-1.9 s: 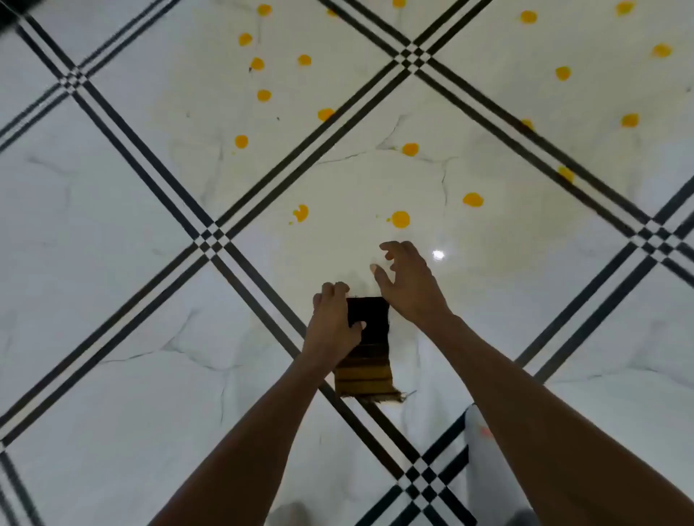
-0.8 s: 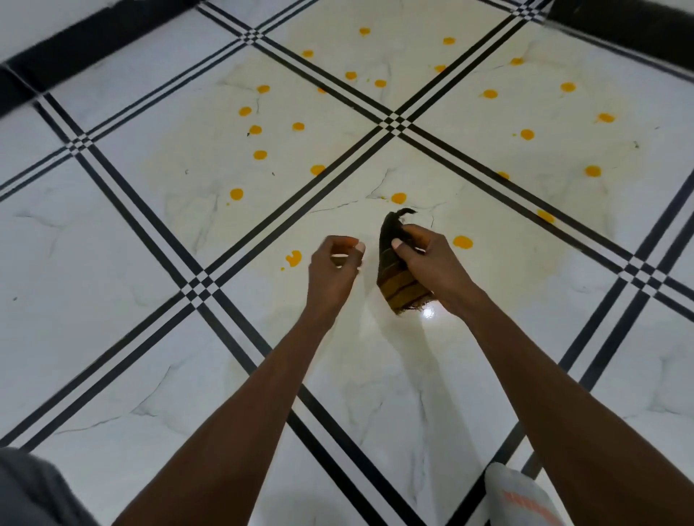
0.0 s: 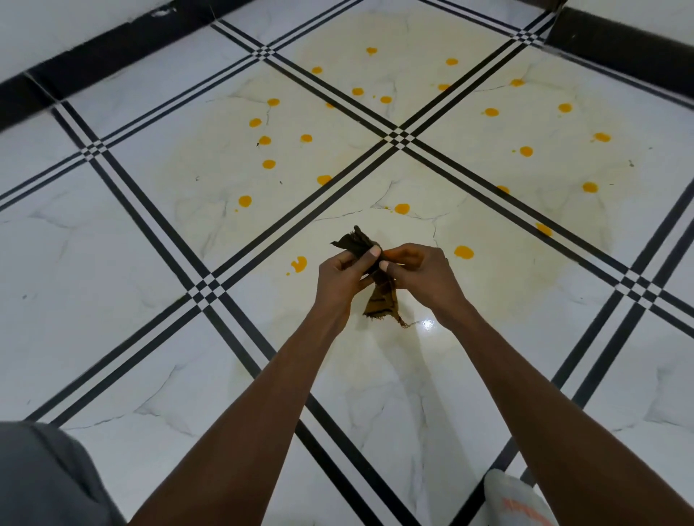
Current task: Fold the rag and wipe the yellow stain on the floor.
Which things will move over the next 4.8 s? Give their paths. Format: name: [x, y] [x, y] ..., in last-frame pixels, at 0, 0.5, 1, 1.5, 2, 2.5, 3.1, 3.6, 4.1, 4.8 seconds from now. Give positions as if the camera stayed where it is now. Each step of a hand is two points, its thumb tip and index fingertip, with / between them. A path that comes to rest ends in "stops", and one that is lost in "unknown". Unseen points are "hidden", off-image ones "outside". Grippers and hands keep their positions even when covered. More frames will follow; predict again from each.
dark brown and orange plaid rag: [375, 277] [372, 278] [374, 280] [384, 277] [466, 231] [415, 285] [418, 260] [394, 268] [356, 247] [378, 254]
left hand: [373, 252]/[375, 248] [366, 251]/[369, 244] [364, 255]/[362, 251] [348, 251]/[343, 245] [367, 269]/[357, 257] [339, 286]/[339, 284] [303, 292]/[305, 285] [278, 267]/[265, 252] [276, 265]/[262, 248] [284, 263]/[262, 247]
right hand: [384, 265]/[382, 258] [388, 256]/[382, 255] [381, 261]/[372, 260] [429, 243]/[419, 244] [478, 198]/[463, 179] [408, 270]/[405, 270] [399, 264]/[416, 242] [374, 273]/[383, 249] [334, 258]/[329, 229] [362, 264]/[351, 239]

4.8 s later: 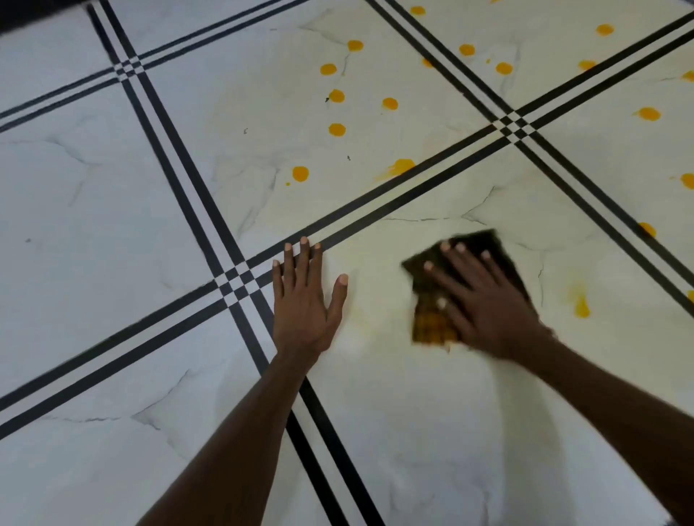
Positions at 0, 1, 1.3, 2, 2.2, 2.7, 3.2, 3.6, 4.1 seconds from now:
dark brown and orange plaid rag: [466, 290] [446, 337] [518, 255] [607, 329] [668, 259] [664, 238] [580, 216] [466, 235] [438, 237]
left hand: [340, 275]/[313, 244] [345, 278]/[315, 244] [361, 276]/[327, 242] [409, 262]/[397, 224] [409, 261]/[398, 223] [404, 262]/[395, 224] [399, 253]/[389, 218] [388, 243]/[359, 216] [389, 241]/[356, 217]
right hand: [441, 297]/[431, 259] [421, 351]/[400, 316] [487, 248]/[493, 215] [575, 326]/[574, 286] [634, 244]/[648, 219] [631, 224]/[641, 199] [554, 210]/[554, 178] [447, 248]/[426, 221] [415, 252]/[395, 224]

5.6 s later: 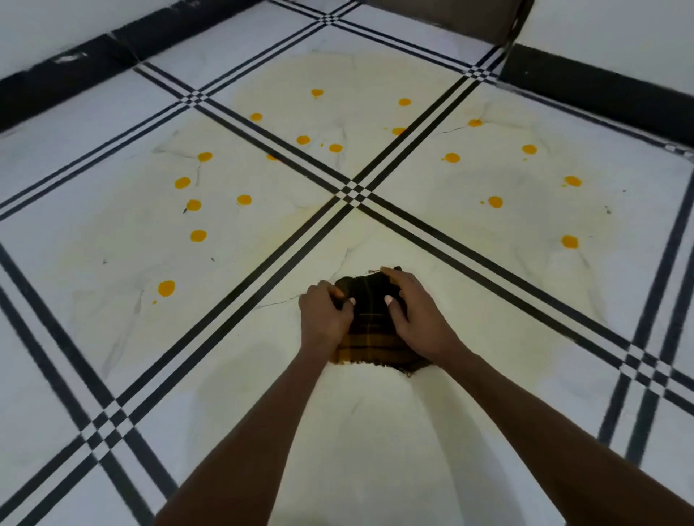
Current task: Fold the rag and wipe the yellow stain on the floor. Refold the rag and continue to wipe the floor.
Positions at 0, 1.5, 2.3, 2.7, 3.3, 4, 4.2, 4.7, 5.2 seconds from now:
dark brown and orange plaid rag: [371, 322] [513, 275] [506, 262] [503, 258] [531, 205] [503, 193] [548, 201] [515, 187] [468, 168]
left hand: [353, 298]/[341, 295] [467, 274]/[466, 272] [450, 222]/[447, 217] [444, 190]/[441, 186] [437, 187]/[434, 169] [438, 187]/[431, 165] [438, 187]/[428, 165] [439, 188]/[418, 165] [448, 185]/[421, 162]
right hand: [390, 297]/[385, 270] [536, 288]/[538, 291] [492, 247]/[500, 236] [494, 243]/[506, 220] [522, 194]/[535, 176] [485, 185]/[502, 163] [529, 192]/[541, 172] [497, 182]/[495, 161] [445, 170]/[440, 150]

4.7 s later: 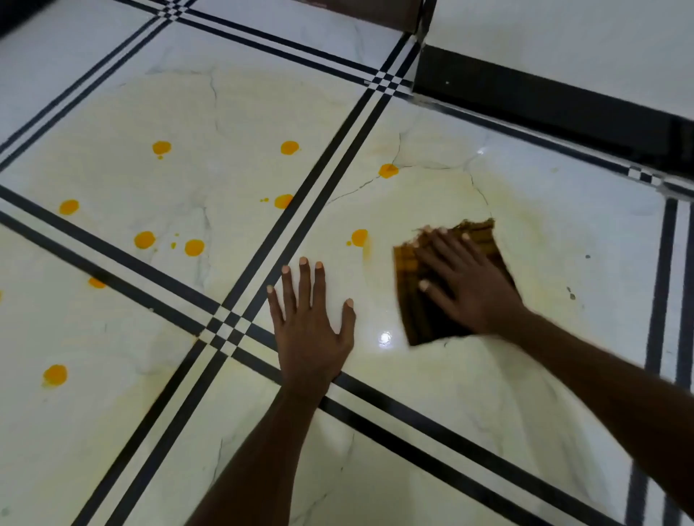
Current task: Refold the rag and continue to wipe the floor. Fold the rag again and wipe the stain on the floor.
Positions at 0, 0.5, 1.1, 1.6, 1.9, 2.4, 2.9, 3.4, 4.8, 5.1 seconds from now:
dark brown and orange plaid rag: [451, 284] [383, 263] [392, 284] [408, 317] [479, 236] [494, 300] [466, 336] [403, 325] [427, 271] [458, 263]
left hand: [347, 302]/[314, 265] [358, 302]/[317, 262] [362, 301]/[300, 264] [362, 301]/[303, 263] [363, 300]/[305, 263] [362, 301]/[306, 263] [358, 301]/[306, 263] [337, 301]/[313, 272] [412, 188]/[399, 172] [461, 279]/[427, 262]
right hand: [426, 280]/[420, 242] [351, 272]/[343, 236] [367, 299]/[348, 263] [374, 324]/[364, 283] [443, 223]/[455, 196] [460, 296]/[457, 255] [437, 341]/[421, 298] [364, 330]/[360, 289] [475, 260]/[449, 248] [476, 243]/[458, 229]

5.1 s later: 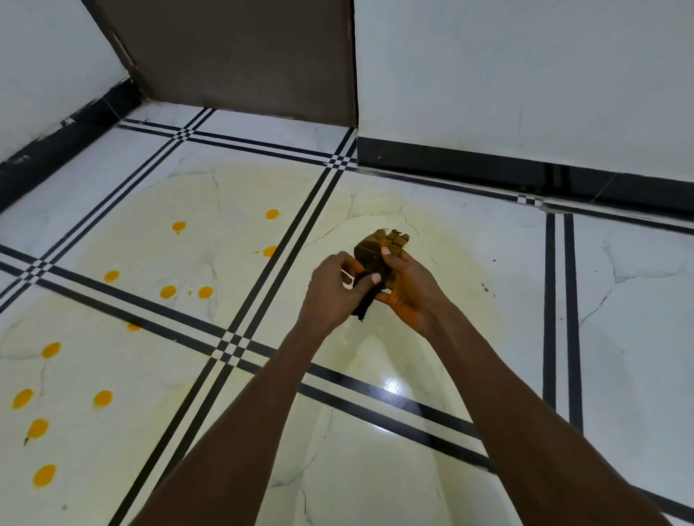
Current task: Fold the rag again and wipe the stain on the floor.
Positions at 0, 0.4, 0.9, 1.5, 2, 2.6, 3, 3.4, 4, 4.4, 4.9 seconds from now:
dark brown and orange plaid rag: [375, 266] [368, 276] [350, 291] [345, 250] [347, 297] [338, 286] [334, 275] [348, 270] [343, 271] [334, 259] [327, 271]
left hand: [376, 274]/[356, 268] [366, 279]/[356, 277] [325, 232]/[321, 228] [330, 178]/[332, 172] [305, 279]/[315, 298] [300, 254]/[304, 263] [309, 231]/[285, 216] [324, 266]/[313, 235] [310, 255]/[309, 250] [305, 221]/[308, 230] [282, 218]/[294, 230]
right hand: [383, 251]/[373, 245] [387, 262]/[372, 256] [390, 308]/[389, 304] [358, 266]/[349, 264] [338, 254]/[334, 256] [367, 240]/[367, 240] [367, 242]/[370, 226] [373, 256]/[374, 231] [379, 248]/[379, 241] [374, 235]/[368, 235] [349, 260]/[339, 264]

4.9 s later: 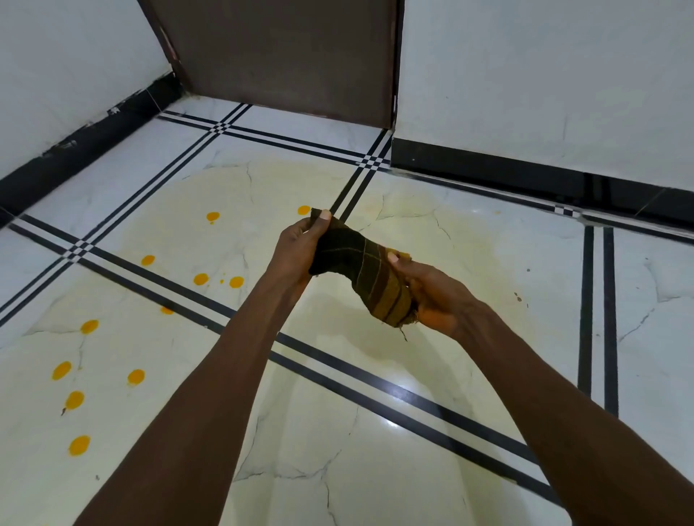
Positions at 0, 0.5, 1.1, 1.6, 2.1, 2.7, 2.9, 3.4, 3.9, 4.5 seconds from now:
dark brown and orange plaid rag: [367, 268] [385, 243] hidden hidden hidden hidden outside [15, 478] [51, 505] [91, 468]
right hand: [392, 258]/[378, 262] [404, 215]/[389, 224] unknown

